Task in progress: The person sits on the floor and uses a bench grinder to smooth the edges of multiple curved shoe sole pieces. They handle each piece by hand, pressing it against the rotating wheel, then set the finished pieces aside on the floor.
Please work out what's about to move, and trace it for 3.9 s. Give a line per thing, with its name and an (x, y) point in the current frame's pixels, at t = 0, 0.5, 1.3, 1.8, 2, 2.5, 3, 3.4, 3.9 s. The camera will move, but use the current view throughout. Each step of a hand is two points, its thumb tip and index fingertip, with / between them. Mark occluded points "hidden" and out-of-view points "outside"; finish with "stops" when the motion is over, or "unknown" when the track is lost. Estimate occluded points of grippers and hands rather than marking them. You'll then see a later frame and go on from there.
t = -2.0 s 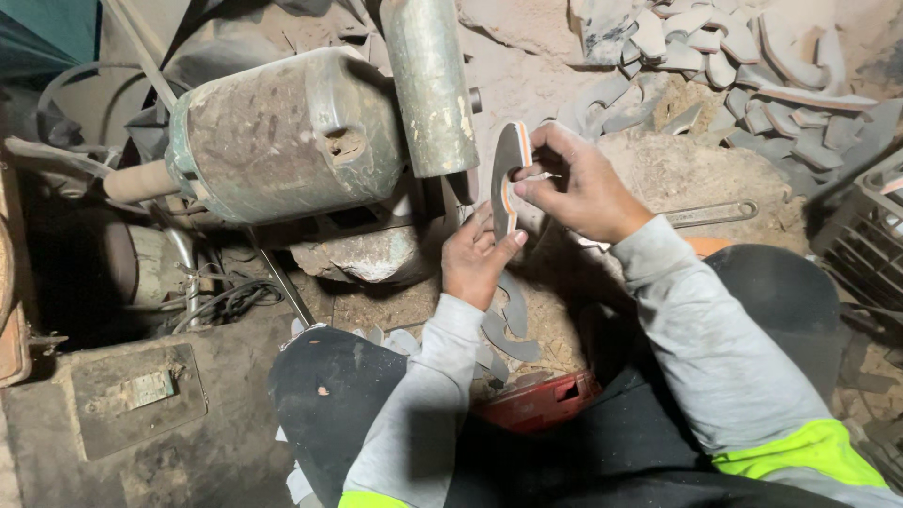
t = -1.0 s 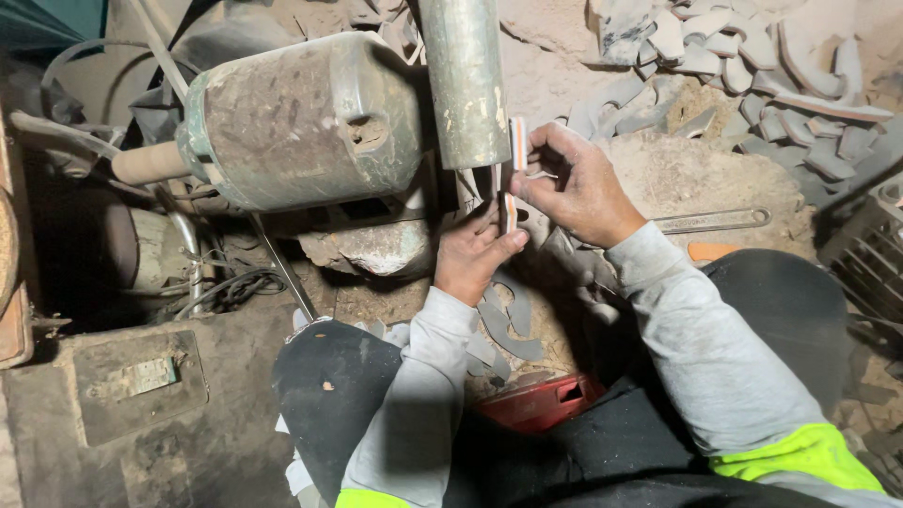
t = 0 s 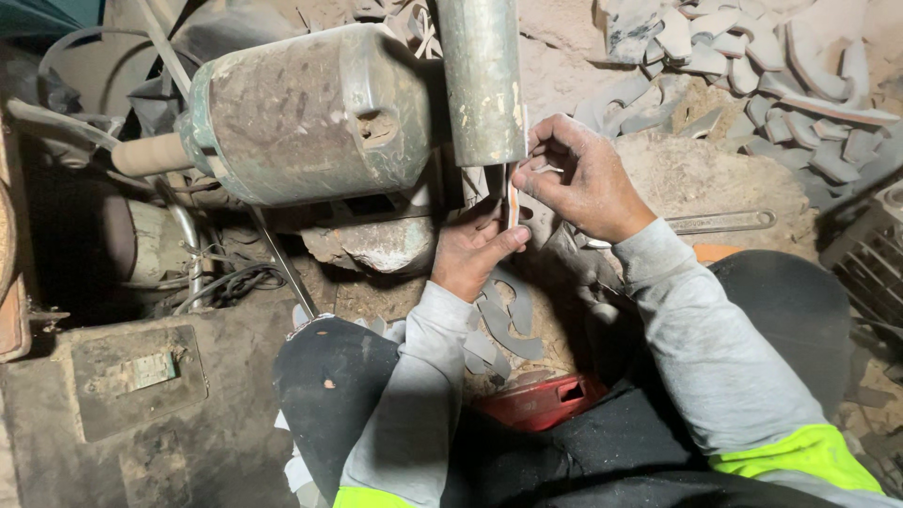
curved gray and white sole piece with orange stripe: (514, 176) (517, 196) (506, 217) (511, 200) (511, 207) (509, 202) (510, 210) (520, 217) (551, 239)
left hand: (521, 235)/(516, 197) (521, 257)/(506, 219) (524, 275)/(516, 244) (521, 251)/(515, 214) (528, 268)/(521, 235) (520, 253)/(523, 228) (502, 262)/(471, 227) (499, 268)/(475, 239) (490, 279)/(498, 246)
right hand: (518, 177)/(525, 151) (514, 213)/(516, 182) (508, 226)/(514, 211) (519, 190)/(527, 174) (513, 210)/(522, 196) (513, 189)/(525, 180) (535, 233)/(530, 211) (547, 236)/(539, 218) (547, 232)/(535, 223)

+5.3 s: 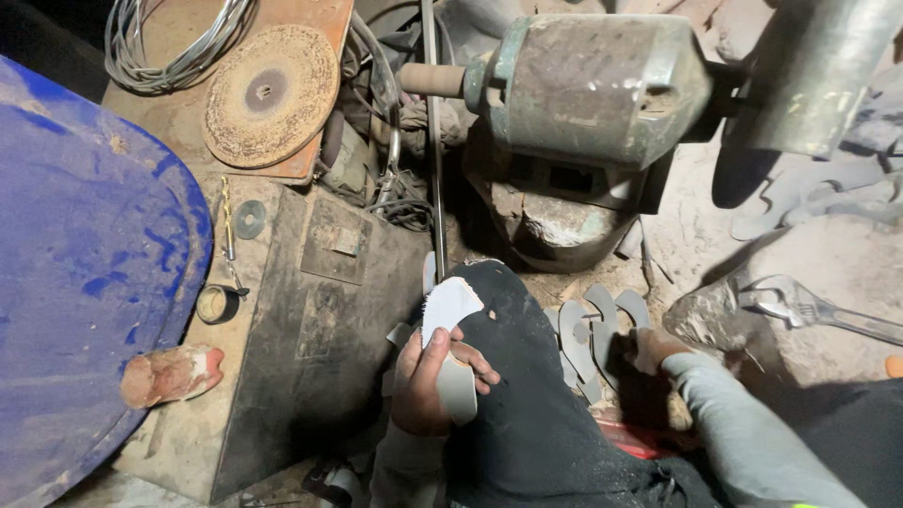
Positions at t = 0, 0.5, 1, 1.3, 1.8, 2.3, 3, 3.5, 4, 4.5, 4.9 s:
curved gray and white sole piece with orange stripe: (449, 339) (398, 344) hidden hidden hidden hidden hidden hidden hidden hidden hidden
curved gray sole piece: hidden hidden (628, 302) (677, 305) (703, 245) (766, 205) (786, 176) (704, 182) (708, 170) (701, 184) (741, 233)
left hand: (433, 329)/(461, 333) (397, 361)/(389, 361) (487, 278)/(481, 254) (670, 300)/(656, 256) (695, 288)/(701, 285) (813, 240)/(804, 231) (852, 184)/(896, 192) (701, 259)/(705, 261) (690, 228)/(690, 234) (716, 251)/(702, 252) (759, 285)/(753, 284)
right hand: (617, 358)/(626, 345) (590, 360)/(586, 350) (611, 316)/(619, 324) (721, 295)/(699, 291) (745, 217)/(741, 216) (735, 201)/(740, 202) (732, 180)/(749, 177) (718, 189)/(735, 182) (722, 164)/(738, 162) (717, 176)/(737, 170) (762, 215)/(783, 187)

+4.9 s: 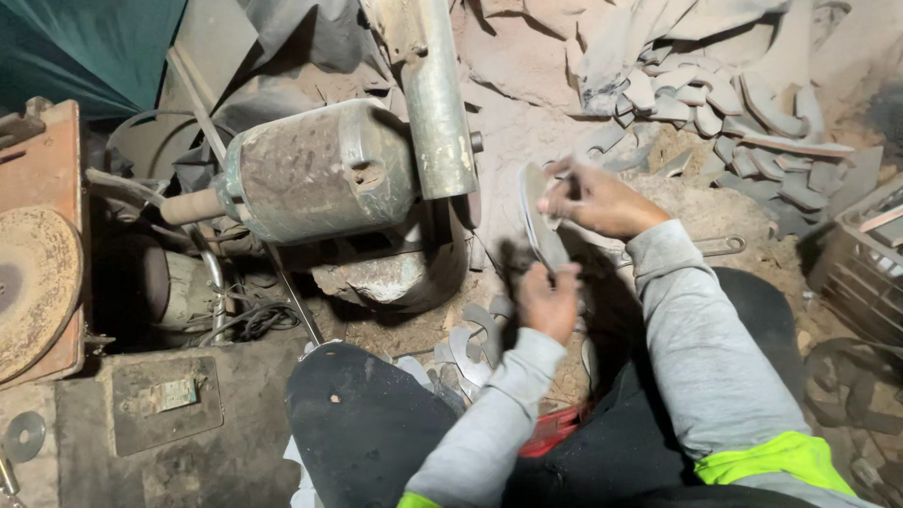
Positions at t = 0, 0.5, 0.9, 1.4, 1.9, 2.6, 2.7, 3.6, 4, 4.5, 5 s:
curved gray sole piece: (539, 226) (548, 239) (512, 227) (510, 218) (530, 239) (509, 219) (507, 218) (522, 229) (506, 240) (504, 214) (512, 250)
left hand: (570, 261)/(569, 261) (527, 252)/(531, 251) (521, 262)/(531, 268) (511, 249)/(524, 254) (590, 271)/(598, 278) (587, 261)/(582, 282) (589, 259)/(586, 281) (538, 275)/(512, 241) (537, 261)/(554, 261) (535, 235)/(554, 238) (553, 275)/(564, 267)
right hand: (542, 208)/(550, 178) (538, 225)/(543, 216) (504, 204)/(513, 205) (500, 191)/(503, 190) (520, 222)/(526, 228) (508, 206)/(510, 199) (509, 204)/(510, 198) (517, 202)/(540, 202) (501, 200)/(510, 198) (497, 173)/(507, 172) (502, 210)/(518, 209)

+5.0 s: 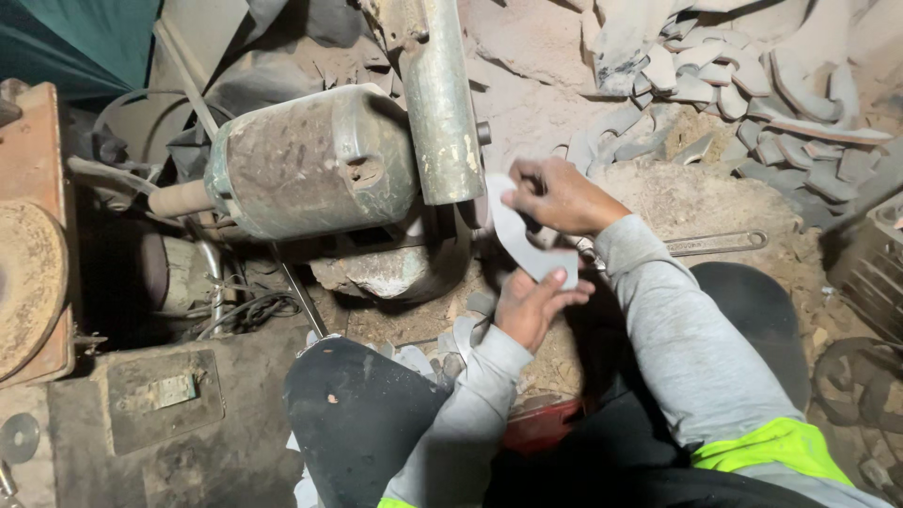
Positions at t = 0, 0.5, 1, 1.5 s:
left hand: (561, 269)/(572, 260) (522, 285)/(520, 266) (514, 281)/(507, 254) (542, 279)/(524, 250)
right hand: (508, 199)/(525, 198) (531, 218)/(528, 210) (532, 227)/(524, 215) (534, 247)/(546, 225)

